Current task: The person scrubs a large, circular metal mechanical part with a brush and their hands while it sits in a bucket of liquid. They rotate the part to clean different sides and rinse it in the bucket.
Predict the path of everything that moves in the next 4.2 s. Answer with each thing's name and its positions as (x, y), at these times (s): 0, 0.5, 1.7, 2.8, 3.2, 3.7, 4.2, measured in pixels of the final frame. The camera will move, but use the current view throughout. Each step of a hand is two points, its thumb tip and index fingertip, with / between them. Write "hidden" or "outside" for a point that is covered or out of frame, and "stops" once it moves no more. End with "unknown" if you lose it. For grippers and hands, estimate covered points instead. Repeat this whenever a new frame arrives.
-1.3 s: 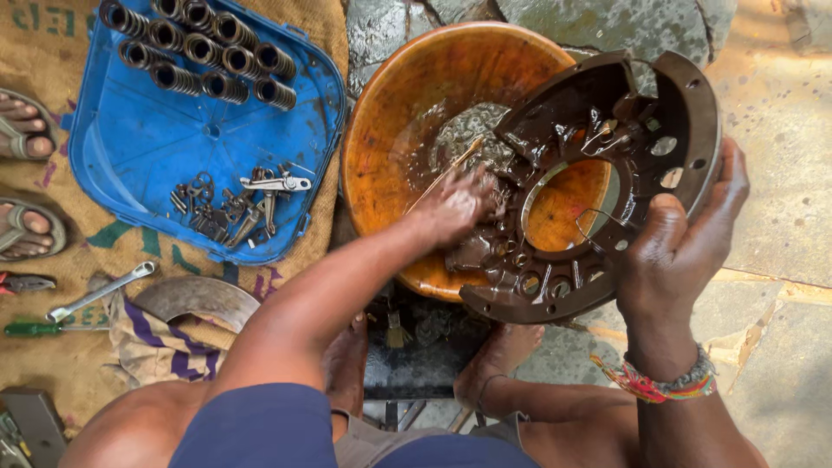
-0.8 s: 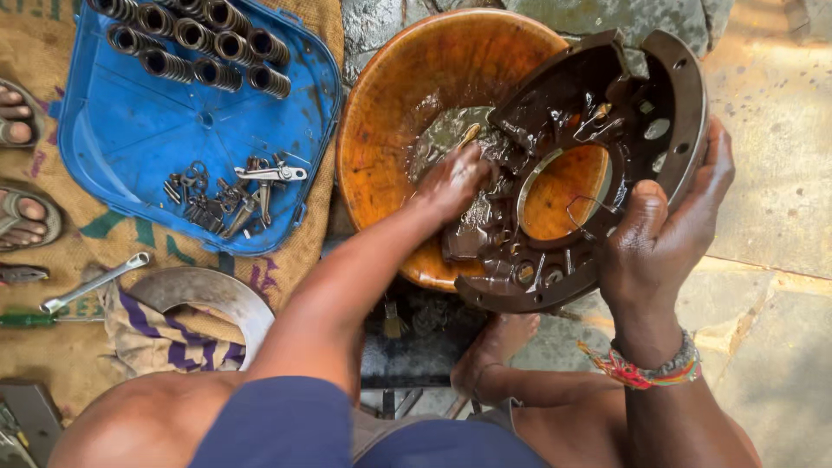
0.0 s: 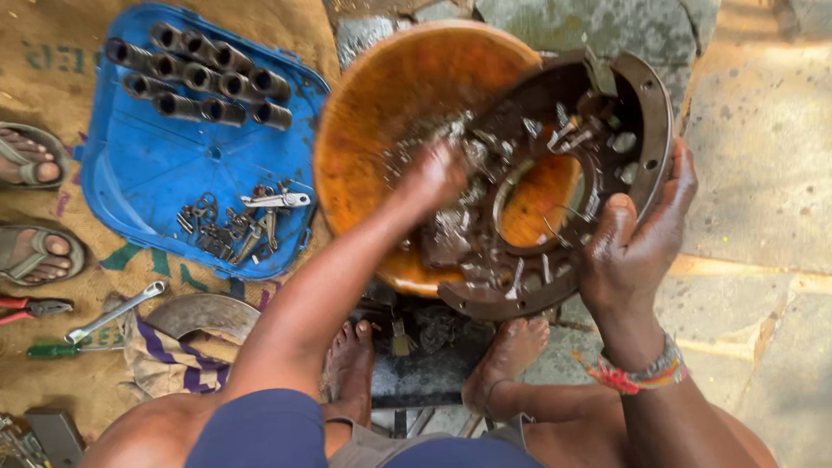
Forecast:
large dark circular metal clutch cover: (556, 186) (542, 172) (567, 165) (568, 180) (565, 163) (561, 168) (554, 168)
left hand: (459, 173)/(453, 170) (436, 147)/(434, 128) (578, 106)/(585, 90) (541, 124)/(561, 116) (525, 117)/(541, 105) (510, 151)/(523, 145) (438, 165)/(469, 130)
right hand: (619, 193)/(674, 147) (611, 204)/(657, 136) (637, 191)/(675, 109) (632, 195)/(681, 119) (623, 195)/(661, 110) (622, 191)/(662, 111) (620, 193)/(649, 112)

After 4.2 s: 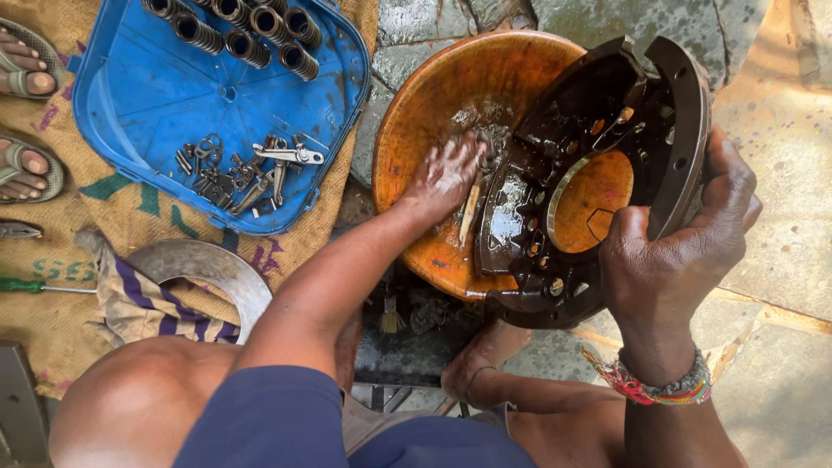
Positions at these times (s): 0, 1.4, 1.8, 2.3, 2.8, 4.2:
large dark circular metal clutch cover: (595, 185) (597, 182) (597, 176) (597, 188) (596, 194) (607, 172)
left hand: (453, 164)/(489, 134) (519, 245)/(547, 227) (533, 196)/(527, 190) (500, 248)/(530, 244) (485, 194)/(480, 204) (607, 258)/(614, 226)
right hand: (654, 218)/(704, 146) (653, 232)/(708, 158) (654, 226)/(705, 157) (655, 231)/(705, 164) (661, 226)/(713, 165) (673, 217)/(713, 159)

